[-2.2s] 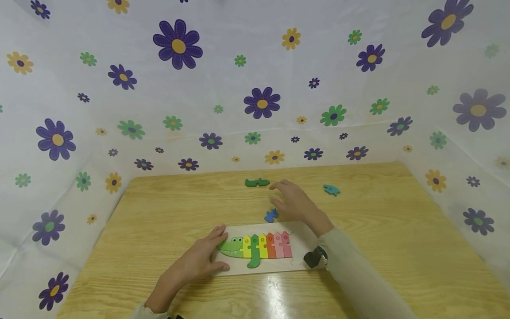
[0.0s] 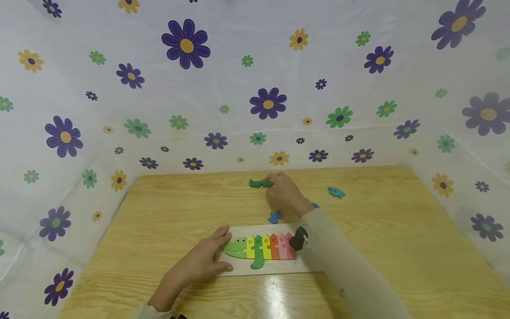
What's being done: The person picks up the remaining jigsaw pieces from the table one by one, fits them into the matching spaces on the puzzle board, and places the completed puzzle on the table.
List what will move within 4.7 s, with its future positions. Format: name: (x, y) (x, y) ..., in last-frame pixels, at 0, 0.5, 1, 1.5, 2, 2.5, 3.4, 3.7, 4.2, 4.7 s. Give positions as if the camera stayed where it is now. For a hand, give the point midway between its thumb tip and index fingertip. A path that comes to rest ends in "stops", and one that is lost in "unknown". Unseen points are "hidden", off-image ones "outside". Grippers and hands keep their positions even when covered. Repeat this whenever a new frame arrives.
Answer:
dark green crocodile leg puzzle piece: (261, 183) (260, 184) (259, 184) (261, 186) (266, 187) (265, 187) (269, 188) (272, 185) (279, 189) (285, 195)
right hand: (268, 185) (264, 183) (262, 182) (266, 184) (271, 184) (265, 187) (267, 188) (268, 186) (274, 192) (281, 200)

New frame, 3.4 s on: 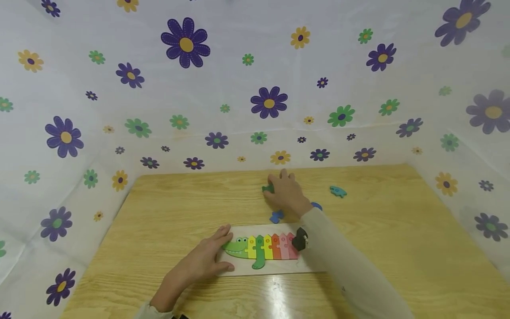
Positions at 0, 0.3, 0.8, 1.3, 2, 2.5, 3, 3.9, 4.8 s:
dark green crocodile leg puzzle piece: (270, 188) (273, 185) (280, 188) (287, 195) (298, 204) (302, 209) (303, 212) (309, 213) (315, 225)
right hand: (268, 187) (269, 186) (276, 191) (283, 199) (293, 210) (297, 213) (299, 211) (304, 213) (311, 223)

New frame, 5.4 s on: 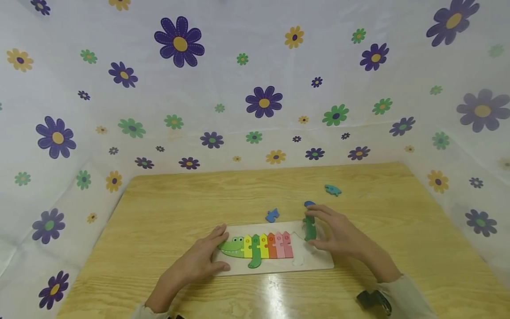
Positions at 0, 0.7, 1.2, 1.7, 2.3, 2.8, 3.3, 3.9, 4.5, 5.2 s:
dark green crocodile leg puzzle piece: (310, 228) (308, 231) (307, 234) (306, 236) (306, 237) (306, 239) (305, 242) (303, 244) (302, 247) (301, 248)
right hand: (307, 226) (305, 230) (304, 233) (303, 234) (302, 236) (302, 238) (301, 239) (299, 242) (298, 244) (297, 246)

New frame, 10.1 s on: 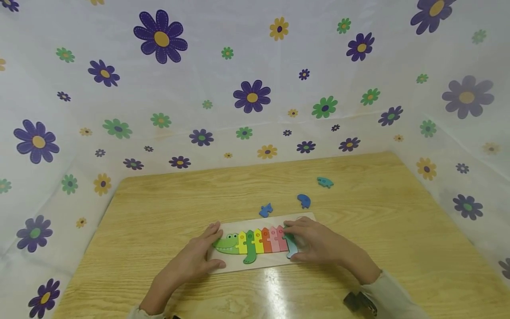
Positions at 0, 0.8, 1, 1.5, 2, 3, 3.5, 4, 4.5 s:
right hand: (286, 243) (287, 244) (287, 244) (287, 244) (289, 242) (294, 211) (291, 201) (288, 198) (285, 199)

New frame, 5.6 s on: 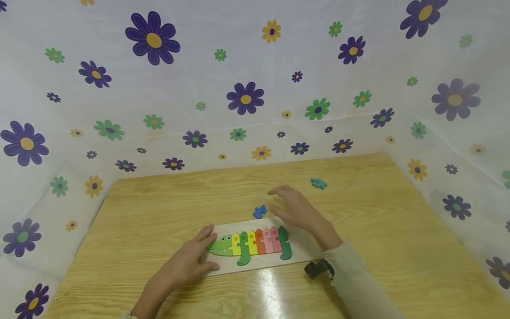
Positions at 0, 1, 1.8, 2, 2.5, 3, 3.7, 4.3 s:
small blue notched puzzle piece: (260, 211) (260, 211) (259, 210) (259, 210) (261, 209) (263, 208) (269, 206) (272, 206)
right hand: (270, 200) (264, 202) (256, 208) (256, 209) (259, 209) (261, 209) (267, 206) (270, 207)

